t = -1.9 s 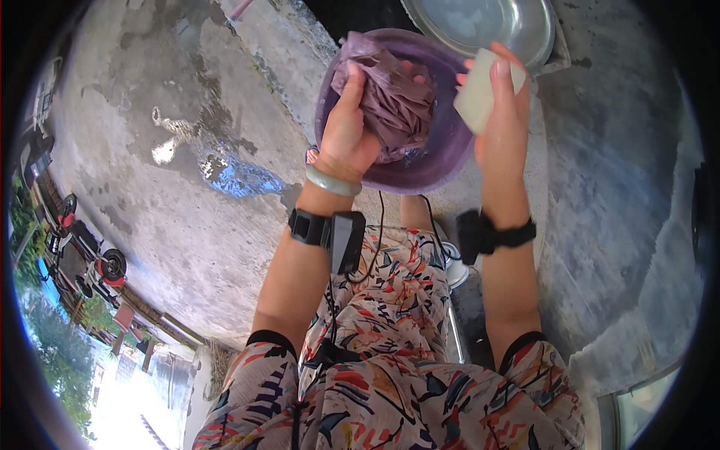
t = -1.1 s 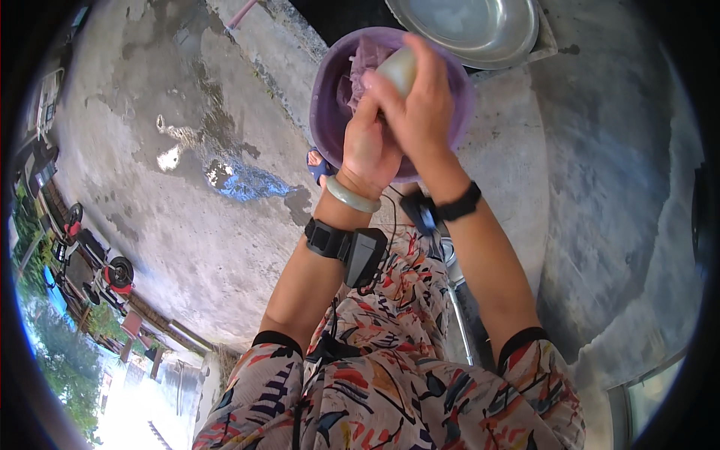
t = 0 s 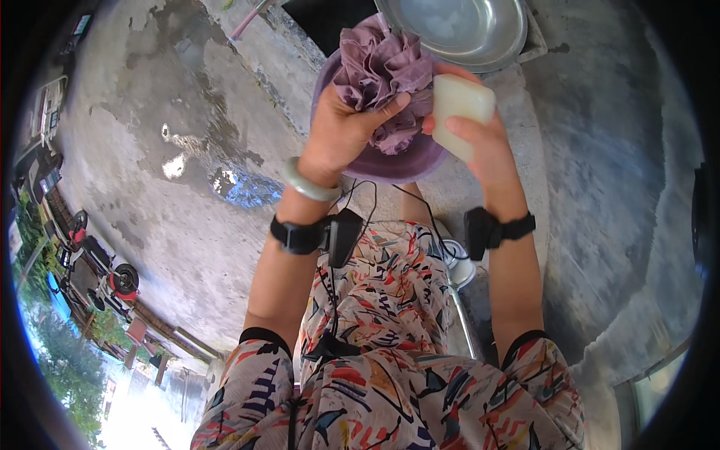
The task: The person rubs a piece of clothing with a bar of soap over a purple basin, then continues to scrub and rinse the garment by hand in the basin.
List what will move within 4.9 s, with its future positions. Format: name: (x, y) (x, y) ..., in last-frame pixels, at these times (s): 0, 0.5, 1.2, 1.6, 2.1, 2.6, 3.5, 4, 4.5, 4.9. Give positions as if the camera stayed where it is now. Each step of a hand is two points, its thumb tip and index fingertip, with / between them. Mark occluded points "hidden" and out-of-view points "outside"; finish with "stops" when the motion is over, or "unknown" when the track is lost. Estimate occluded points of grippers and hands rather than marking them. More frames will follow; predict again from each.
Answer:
mauve garment: (385, 79) (353, 113) (346, 95) (350, 112) (351, 98) (348, 137) (305, 133) (331, 93) (381, 85) (387, 97)
pale bar of soap: (461, 114) (436, 144) (359, 126) (377, 91) (369, 133) (530, 62) (517, 41) (533, 41) stops
left hand: (398, 95)/(397, 74) (295, 93)/(338, 54) (338, 103)/(362, 74) (344, 101)/(364, 81) (348, 117)/(376, 101) (294, 127)/(322, 100) (267, 131)/(294, 104) (331, 97)/(336, 83) (351, 81)/(358, 69) (353, 84)/(370, 72)
right hand: (445, 124)/(430, 81) (378, 188)/(399, 116) (335, 133)/(368, 76) (339, 121)/(374, 62) (340, 153)/(366, 89) (511, 47)/(531, 50) (506, 31)/(538, 33) (375, 116)/(377, 89) (423, 102)/(413, 79) (409, 76)/(403, 67)

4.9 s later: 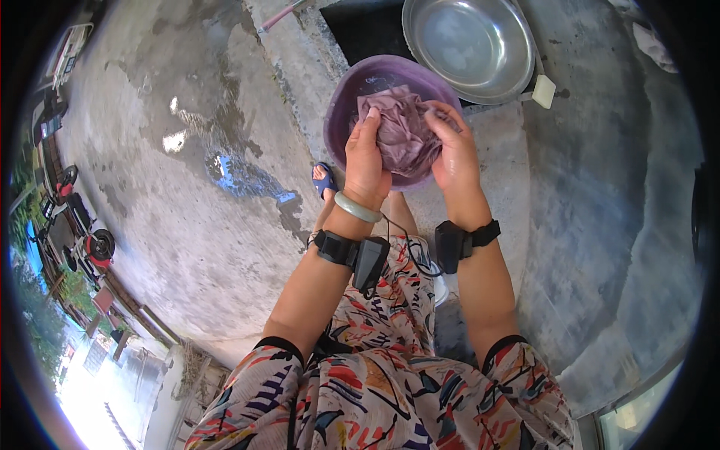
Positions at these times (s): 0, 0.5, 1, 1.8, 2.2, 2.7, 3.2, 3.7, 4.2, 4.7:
mauve garment: (401, 128) (377, 120) (415, 111) (419, 120) (401, 123) (410, 131) (416, 137) (402, 124) (409, 113) (416, 116)
left hand: (373, 110)/(390, 102) (398, 109)/(411, 107) (393, 111)/(409, 114) (399, 116)/(408, 118) (397, 121)/(412, 123) (377, 110)/(399, 108) (379, 111)/(390, 107) (417, 132)/(427, 141) (402, 125)/(414, 127) (395, 120)/(410, 124)
right hand: (425, 113)/(421, 103) (401, 109)/(413, 129) (392, 114)/(404, 128) (388, 125)/(402, 140) (404, 118)/(411, 131) (410, 176)/(424, 151) (459, 149)/(456, 136) (428, 105)/(436, 122) (397, 130)/(410, 145) (394, 127)/(404, 141)

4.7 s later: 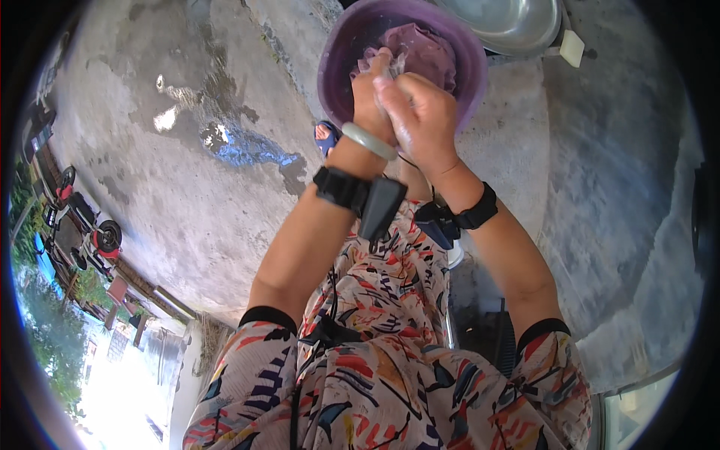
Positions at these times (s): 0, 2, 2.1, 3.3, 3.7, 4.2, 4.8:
mauve garment: (416, 56) (398, 59) (393, 58) (419, 78) (409, 79) (408, 51) (438, 81)
left hand: (391, 63)/(411, 67) (401, 72)/(412, 76) (411, 76)/(416, 78) (372, 42)/(421, 48) (354, 52)/(391, 52) (376, 65)/(393, 76) (385, 82)/(399, 100)
right hand: (389, 69)/(404, 86) (399, 67)/(410, 84) (405, 59)/(415, 78) (452, 41)/(440, 56) (426, 85)/(429, 74) (380, 69)/(400, 87) (490, 73)/(480, 72)

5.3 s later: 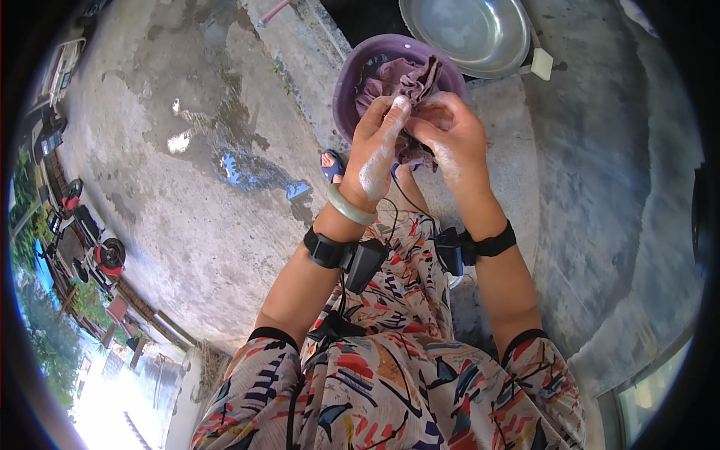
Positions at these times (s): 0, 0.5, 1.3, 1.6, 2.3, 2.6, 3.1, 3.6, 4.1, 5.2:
mauve garment: (405, 90) (411, 101) (407, 99) (407, 108) (398, 104) (394, 106) (399, 107) (396, 116) (411, 109) (413, 81)
left hand: (404, 102)/(412, 102) (395, 102)/(404, 93) (417, 132)/(412, 103) (382, 117)/(389, 96) (349, 102)/(348, 86) (354, 108)/(358, 92) (348, 96)/(356, 92) (364, 120)/(375, 115) (339, 113)/(341, 100) (375, 71)/(376, 52)
right hand: (412, 124)/(418, 107) (431, 121)/(431, 102) (425, 114)/(424, 105) (441, 107)/(443, 97) (484, 116)/(475, 101) (449, 132)/(450, 109) (462, 125)/(460, 122) (420, 121)/(420, 126) (490, 114)/(491, 115) (480, 84)/(482, 79)

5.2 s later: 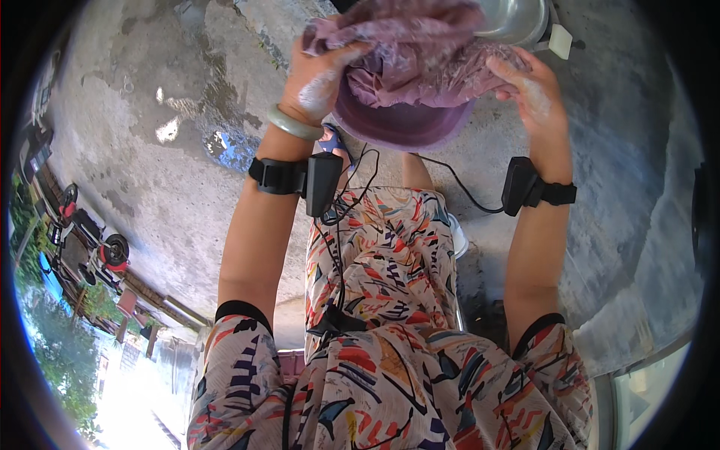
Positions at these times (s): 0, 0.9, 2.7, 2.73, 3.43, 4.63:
mauve garment: (409, 56) (408, 85) (390, 91) (392, 92) (405, 101) (408, 104)
left hand: (362, 47)/(361, 24) (274, 82)/(314, 27) (350, 42)/(372, 40) (356, 48)/(375, 47) (369, 66)/(394, 67) (390, 121)/(398, 85)
right hand: (490, 60)/(491, 52) (518, 123)/(521, 88) (405, 201)/(373, 194) (405, 192)/(378, 181) (443, 178)/(445, 163) (470, 121)/(450, 81)

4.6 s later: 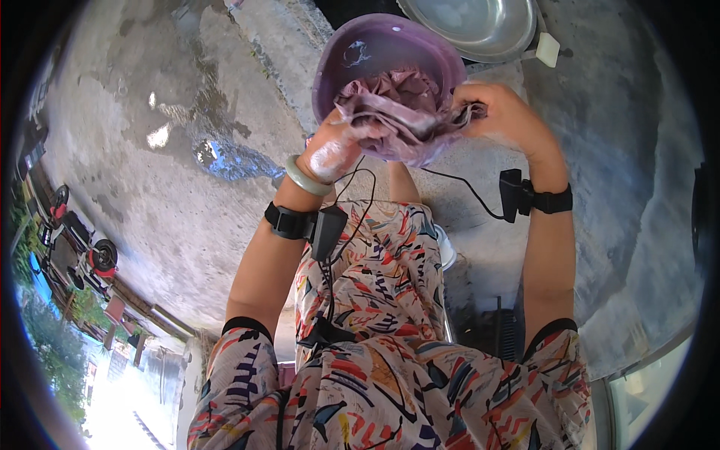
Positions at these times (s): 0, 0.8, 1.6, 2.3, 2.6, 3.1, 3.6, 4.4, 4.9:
mauve garment: (401, 115) (398, 86) (386, 99) (400, 100) (396, 100) (368, 94) (387, 80) (396, 101) (413, 101)
left hand: (382, 131)/(390, 96) (375, 93)/(394, 85) (404, 102)/(405, 92) (371, 66)/(392, 66) (379, 91)/(385, 78) (381, 81)/(399, 82) (389, 89)/(403, 94) (373, 94)/(374, 84) (386, 85)/(394, 79)
right hand: (462, 133)/(443, 93) (352, 109)/(369, 113) (385, 77)/(394, 90) (430, 47)/(426, 54) (429, 74)/(425, 64) (379, 82)/(392, 92) (372, 97)/(378, 102) (434, 129)/(423, 109) (452, 87)/(447, 67)

